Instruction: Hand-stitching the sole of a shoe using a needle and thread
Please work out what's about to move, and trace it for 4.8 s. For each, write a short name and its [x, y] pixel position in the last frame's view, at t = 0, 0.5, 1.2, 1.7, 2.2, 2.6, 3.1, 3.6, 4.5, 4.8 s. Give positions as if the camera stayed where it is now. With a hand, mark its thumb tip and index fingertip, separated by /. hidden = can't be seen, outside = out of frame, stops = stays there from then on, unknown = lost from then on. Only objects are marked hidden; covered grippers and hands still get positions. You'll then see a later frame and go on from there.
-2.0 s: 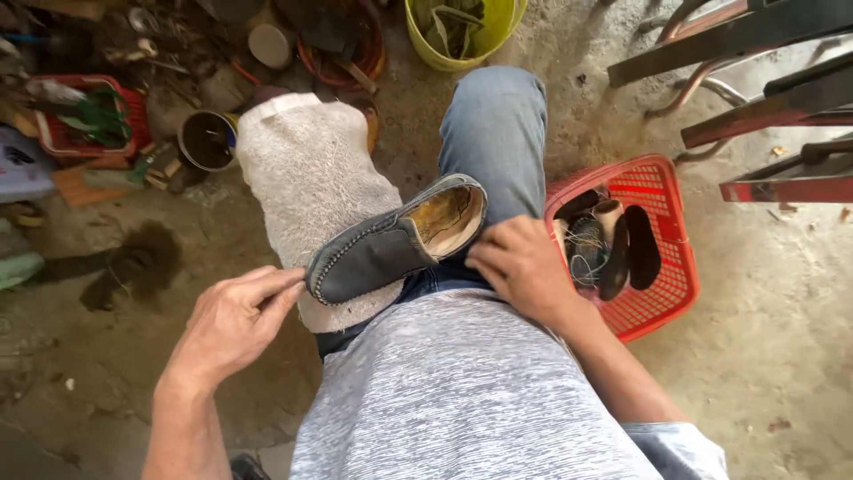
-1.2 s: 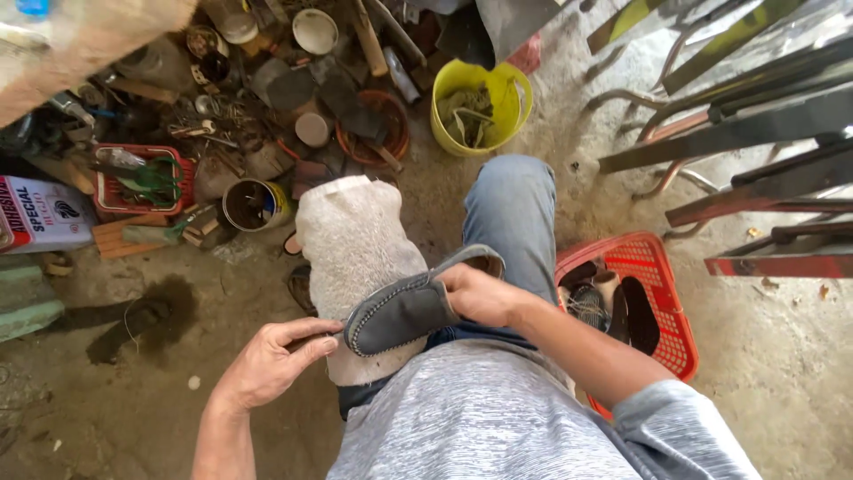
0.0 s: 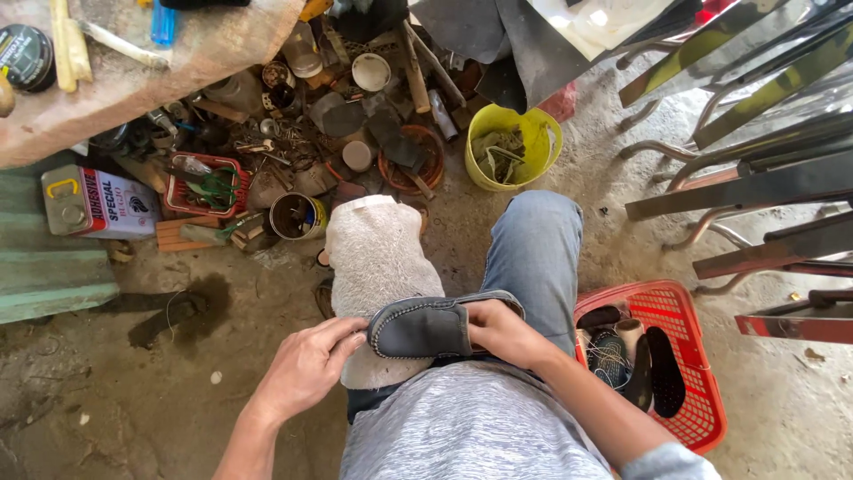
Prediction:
dark gray loafer: [440, 327] [439, 327] [458, 329] [418, 327] [403, 328] [404, 332] [405, 330] [449, 326] [435, 326] [427, 328]
stitching awl needle: hidden hidden [297, 352] [304, 334] [330, 341] [282, 400] [222, 414] [144, 432] [339, 360] [335, 359]
black thread: hidden hidden [355, 331] [356, 324] [339, 323] [318, 355] [258, 383] [327, 332] [351, 316] [366, 337]
left hand: [361, 338]/[367, 324] [361, 341]/[366, 336] [327, 362]/[284, 373] [315, 331]/[308, 355] [346, 342]/[345, 320] [304, 398]/[310, 400] [168, 426]/[173, 466] [192, 387]/[200, 404] [378, 348]/[355, 351] [376, 353]/[344, 349]
right hand: [448, 332]/[435, 336] [468, 323]/[460, 335] [483, 326]/[490, 332] [452, 324]/[452, 308] [369, 363]/[344, 330] [359, 364]/[346, 332] [363, 363]/[353, 328] [500, 339]/[500, 304] [521, 343]/[529, 357] [681, 315]/[693, 333]

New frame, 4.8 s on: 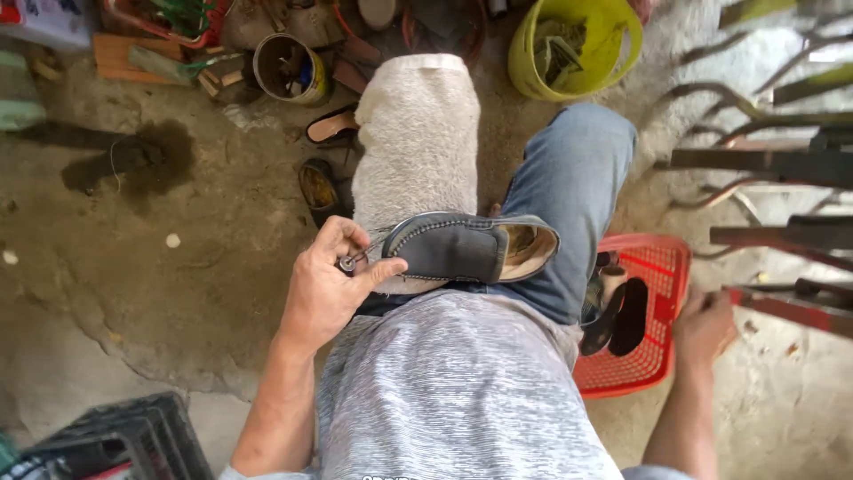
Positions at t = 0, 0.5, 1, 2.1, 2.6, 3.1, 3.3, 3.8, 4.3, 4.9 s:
dark gray loafer: [469, 249] [467, 252] [466, 260] [573, 295] [515, 271] [423, 254] [439, 252] [479, 250] [396, 234] [451, 238]
stitching awl needle: [352, 261] [346, 265] [334, 257] [560, 337] [105, 313] [222, 298] [259, 294] [332, 284] [310, 275] [350, 272]
black thread: [373, 237] [381, 232] [399, 228] [411, 226] [416, 260] [420, 240] [421, 234] [443, 291] [423, 287] [393, 277]
left hand: [402, 265]/[364, 252] [387, 259]/[371, 244] [374, 239]/[362, 234] [564, 281]/[601, 241] [207, 321]/[171, 265] unknown
right hand: [698, 284]/[699, 303] [506, 268]/[508, 272] [382, 322]/[382, 256] [558, 352]/[607, 277] [471, 304]/[511, 237] [441, 278]/[444, 233] [523, 253]/[518, 242] [556, 251]/[571, 269] [579, 247]/[573, 271] [532, 247]/[546, 255]

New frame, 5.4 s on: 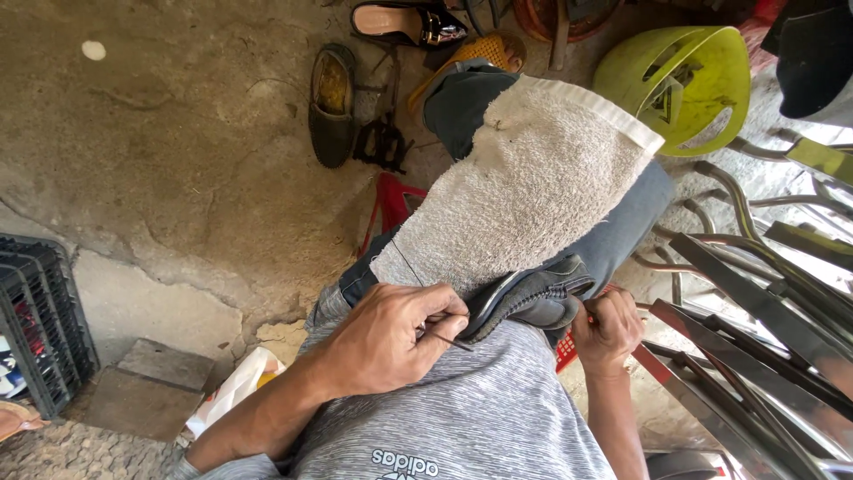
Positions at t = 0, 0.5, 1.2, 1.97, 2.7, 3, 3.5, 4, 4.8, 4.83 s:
dark gray loafer: [530, 299] [536, 293] [714, 427] [752, 435] [735, 430] [640, 383] [588, 317] [579, 294] [580, 308] [582, 308]
stitching awl needle: [440, 336] [439, 339] [590, 404] [717, 463] [693, 453] [595, 396] [497, 318] hidden hidden hidden
black thread: [408, 264] [403, 267] [492, 283] [512, 207] stops
left hand: [459, 319]/[456, 328] [473, 318]/[465, 329] [641, 411]/[649, 400] [672, 472]/[718, 469] [641, 456]/[700, 460] [548, 421]/[594, 400] [452, 325]/[498, 317] [449, 322]/[488, 302] [465, 304]/[454, 305] [465, 302]/[455, 304]
right hand: [571, 295]/[587, 317] [583, 288]/[606, 314] [603, 406]/[681, 374] [685, 468]/[736, 400] [662, 461]/[725, 403] [561, 411]/[632, 361] [478, 330]/[524, 288] [478, 319]/[507, 274] [476, 316]/[505, 285] [477, 315]/[505, 285]

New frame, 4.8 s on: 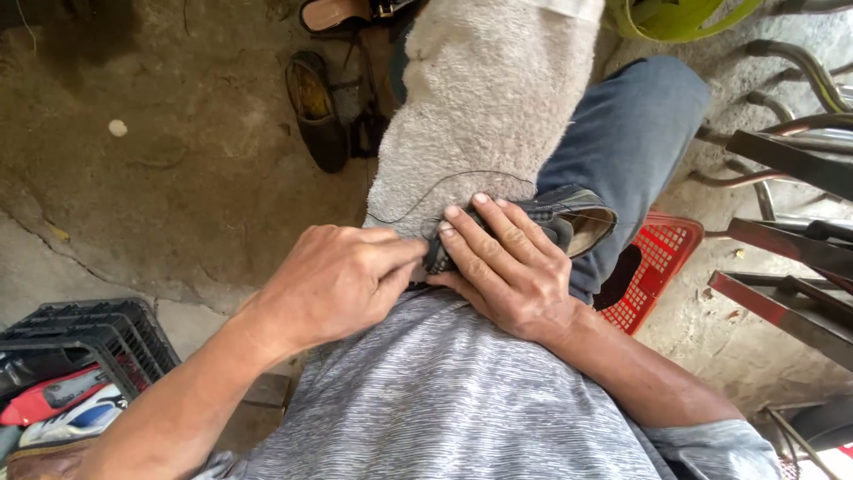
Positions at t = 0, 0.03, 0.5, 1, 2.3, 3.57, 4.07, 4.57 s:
dark gray loafer: [522, 236] [526, 235] [520, 245] [521, 252] [484, 240] [495, 245] [519, 236] [506, 239]
black thread: [446, 179] [446, 179] [447, 153] [487, 156] [452, 147] hidden [471, 144] [464, 147]
left hand: [415, 264]/[409, 269] [414, 263]/[409, 267] [401, 258]/[407, 241] [410, 265]/[417, 247] [373, 243]/[383, 228] unknown
right hand: [429, 274]/[445, 233] [429, 273]/[445, 233] [722, 317]/[721, 309] [568, 274]/[578, 271] [472, 251]/[457, 247] [507, 262]/[501, 263] [527, 259]/[510, 237] [514, 251]/[509, 256]

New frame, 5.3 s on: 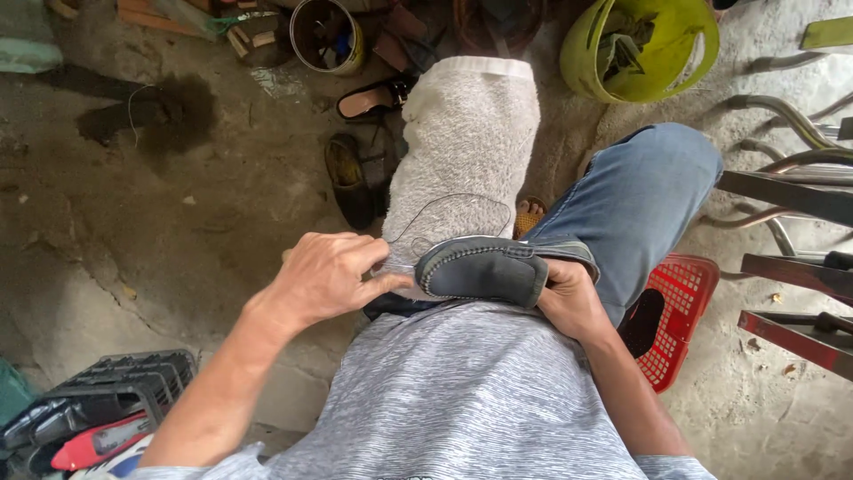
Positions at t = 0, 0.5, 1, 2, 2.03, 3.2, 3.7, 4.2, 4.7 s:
dark gray loafer: [504, 271] [504, 273] [499, 274] [487, 264] [487, 263] [535, 249] [545, 248] [542, 251] [538, 253]
stitching awl needle: [396, 267] [356, 263] [378, 274] [423, 261] [423, 260] [480, 241] [488, 257] [487, 251] [490, 250]
left hand: [408, 284]/[368, 270] [362, 270]/[354, 260] [357, 290]/[357, 268] [395, 254]/[415, 255] [394, 254]/[416, 255] [451, 262]/[465, 244] [457, 273]/[477, 261] [451, 269]/[473, 256] [457, 266]/[477, 252]
right hand: [501, 281]/[502, 282] [561, 286]/[557, 279] [412, 292]/[423, 251] [471, 289]/[456, 234] [470, 286]/[455, 232] [541, 250]/[493, 210] [565, 252]/[514, 209] [557, 259]/[509, 217] [552, 262]/[505, 221]

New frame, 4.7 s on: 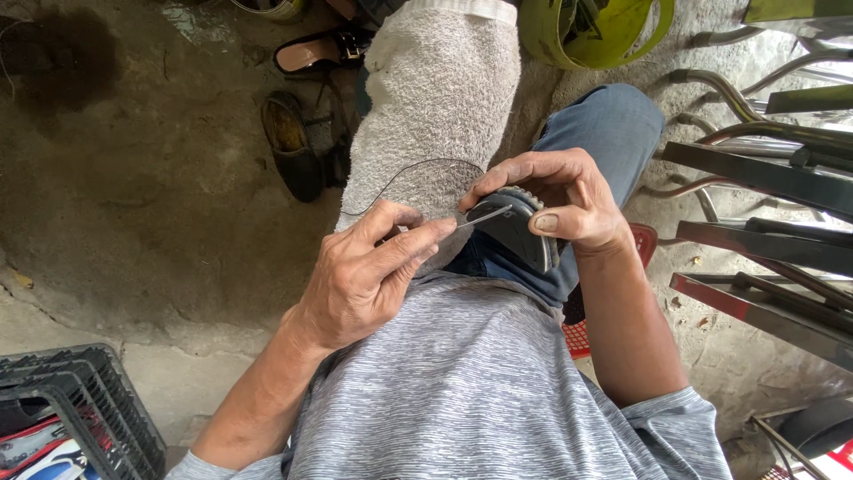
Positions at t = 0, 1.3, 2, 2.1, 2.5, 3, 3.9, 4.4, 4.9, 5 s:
dark gray loafer: [517, 227] [514, 230] [510, 228] [510, 228] [504, 226] [482, 231] [469, 245] [466, 237] [469, 236] [474, 232]
stitching awl needle: [467, 224] [457, 229] [460, 228] [459, 228] [459, 229] [440, 230] [405, 256] [421, 252] [425, 243] [430, 243]
left hand: [430, 243]/[452, 227] [420, 250]/[445, 231] [425, 256]/[450, 230] [426, 258]/[451, 229] [422, 259]/[450, 234] [424, 248]/[446, 224] [394, 254]/[418, 243] [398, 259]/[425, 250] [407, 252]/[429, 241] [412, 252]/[432, 242]
right hand: [533, 237]/[480, 192] [528, 240]/[478, 194] [522, 237]/[479, 183] [521, 236]/[480, 181] [517, 237]/[480, 180] [462, 261]/[449, 190] [426, 276]/[431, 215] [440, 270]/[435, 206] [451, 270]/[441, 202] [465, 258]/[444, 193]

